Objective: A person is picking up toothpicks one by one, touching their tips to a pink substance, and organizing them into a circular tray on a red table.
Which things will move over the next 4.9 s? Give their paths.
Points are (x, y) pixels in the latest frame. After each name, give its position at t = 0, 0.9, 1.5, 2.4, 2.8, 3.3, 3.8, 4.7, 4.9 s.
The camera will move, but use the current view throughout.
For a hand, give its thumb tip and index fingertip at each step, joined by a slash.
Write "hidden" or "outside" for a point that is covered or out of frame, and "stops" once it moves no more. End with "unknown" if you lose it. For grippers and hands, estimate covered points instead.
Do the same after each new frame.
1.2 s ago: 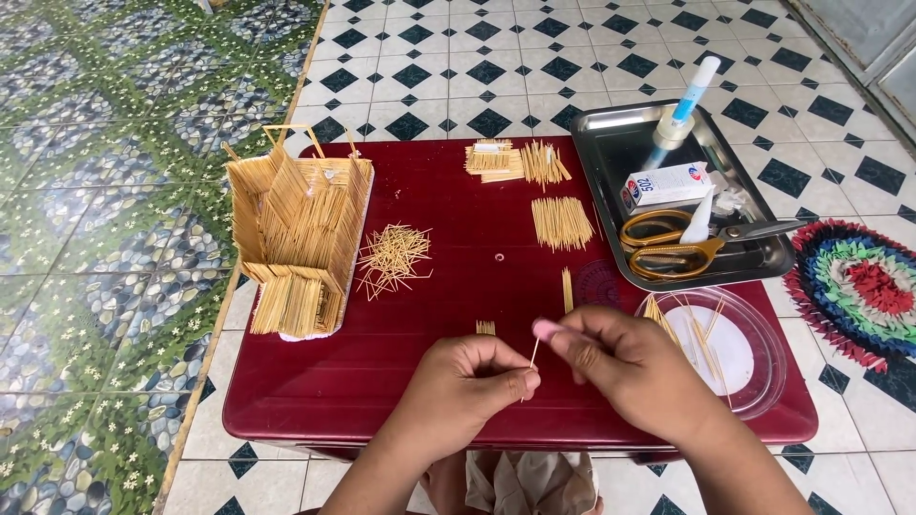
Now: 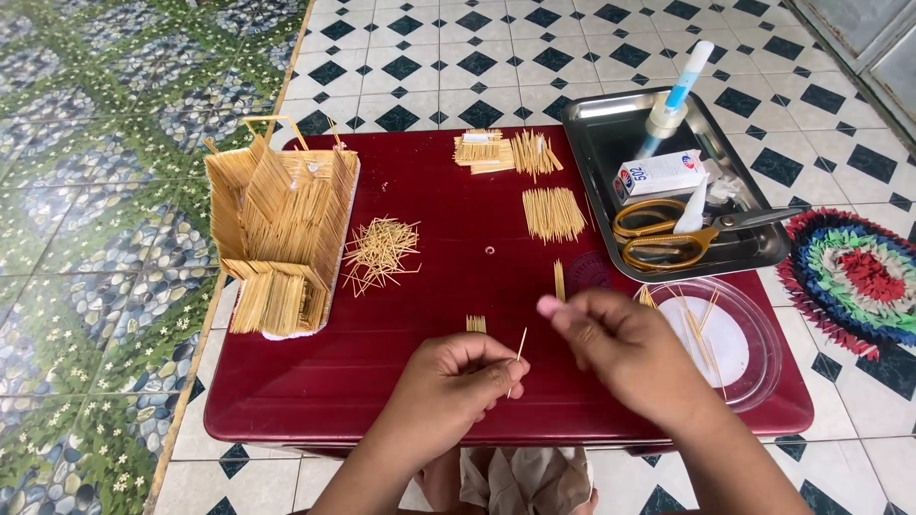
small pink tool: (554, 309) (558, 354) (557, 356) (557, 360) (556, 360) (554, 361) (554, 362) (589, 329) (662, 290)
left hand: (523, 368)/(528, 375) (525, 355)/(532, 359) (522, 355)/(523, 363) (527, 363)/(528, 360) (524, 358)/(530, 364) (522, 356)/(533, 362) (521, 355)/(532, 361) (468, 343)/(477, 329) (466, 342)/(474, 329)
right hand: (550, 313)/(571, 353) (523, 402)/(516, 316) (517, 407)/(516, 320) (520, 404)/(518, 324) (518, 406)/(518, 325) (519, 411)/(518, 325) (519, 410)/(516, 327) (564, 345)/(560, 295) (641, 300)/(644, 291)

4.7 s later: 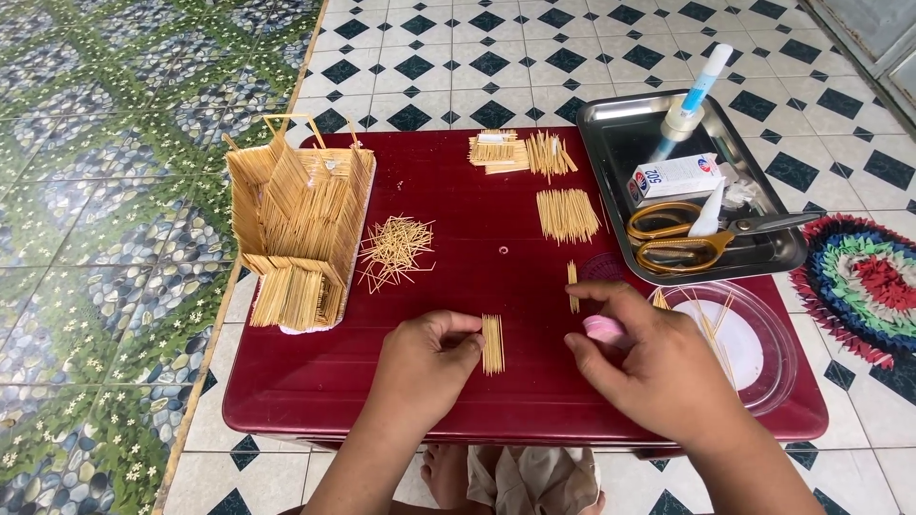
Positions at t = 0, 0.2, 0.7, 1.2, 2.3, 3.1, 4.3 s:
small pink tool: (603, 329) (677, 291) (689, 312) (645, 304) (564, 306) (551, 322) (534, 352)
wooden toothpick: hidden hidden hidden (601, 331) (527, 343) (528, 351) (517, 351)
left hand: (479, 341)/(489, 328) (478, 340)/(486, 327) (480, 338)/(495, 326) (524, 347)/(529, 339) (530, 357)/(529, 365) (527, 360)/(538, 366) (532, 361)/(528, 372)
right hand: (577, 345)/(573, 295) (655, 301)/(658, 293) (668, 315)/(692, 338) (610, 319)/(600, 329) (563, 315)/(573, 355) (549, 335)/(533, 333) (539, 360)/(545, 387)

